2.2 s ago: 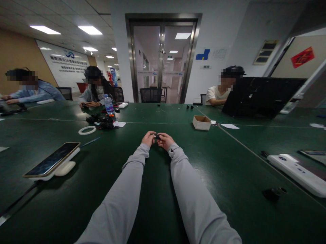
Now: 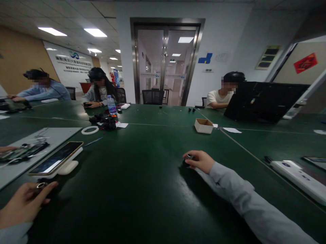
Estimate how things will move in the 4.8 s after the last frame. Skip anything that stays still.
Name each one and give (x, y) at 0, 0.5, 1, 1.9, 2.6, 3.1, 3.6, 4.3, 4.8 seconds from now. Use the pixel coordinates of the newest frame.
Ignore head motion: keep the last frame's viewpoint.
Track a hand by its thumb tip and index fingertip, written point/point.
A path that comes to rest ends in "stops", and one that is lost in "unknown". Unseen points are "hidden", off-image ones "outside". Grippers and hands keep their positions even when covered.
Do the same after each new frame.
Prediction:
small black lens with silver ring: (189, 159) (165, 138) (166, 141) (158, 139) stops
right hand: (185, 161)/(183, 158) (163, 138)/(164, 138) (162, 143)/(163, 141) (159, 139)/(160, 136) (160, 138)/(161, 135) stops

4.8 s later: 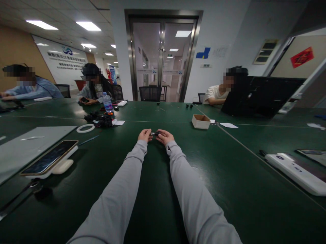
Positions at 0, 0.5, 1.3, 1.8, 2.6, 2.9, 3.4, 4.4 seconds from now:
right hand: (158, 135)/(159, 131) (157, 136)/(158, 131) (158, 136)/(158, 131) (157, 136)/(158, 131) (157, 136)/(158, 132) (157, 134)/(157, 133) (156, 133)/(157, 137) (154, 135)/(156, 136)

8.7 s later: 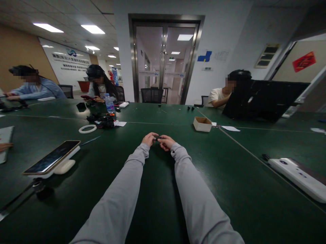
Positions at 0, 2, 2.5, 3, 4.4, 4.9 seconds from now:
small black lens with silver ring: (39, 185) (63, 182) (117, 158) (142, 141) (157, 137) (157, 137)
small black lens with silver ring: (157, 138) hidden hidden (279, 200) stops
left hand: (154, 138)/(158, 136) (64, 177)/(66, 178) (120, 156)/(120, 156) (145, 138)/(143, 138) (156, 135)/(154, 134) (156, 134)/(154, 135)

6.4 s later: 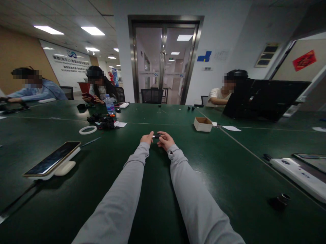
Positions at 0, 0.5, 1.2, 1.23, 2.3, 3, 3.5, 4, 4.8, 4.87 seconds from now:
left hand: (153, 132)/(152, 142) (154, 132)/(154, 140) (156, 134)/(153, 137) (156, 134)/(153, 138) (154, 134)/(152, 138) (154, 134)/(154, 134) (154, 135)/(154, 135) (155, 138)/(153, 133) stops

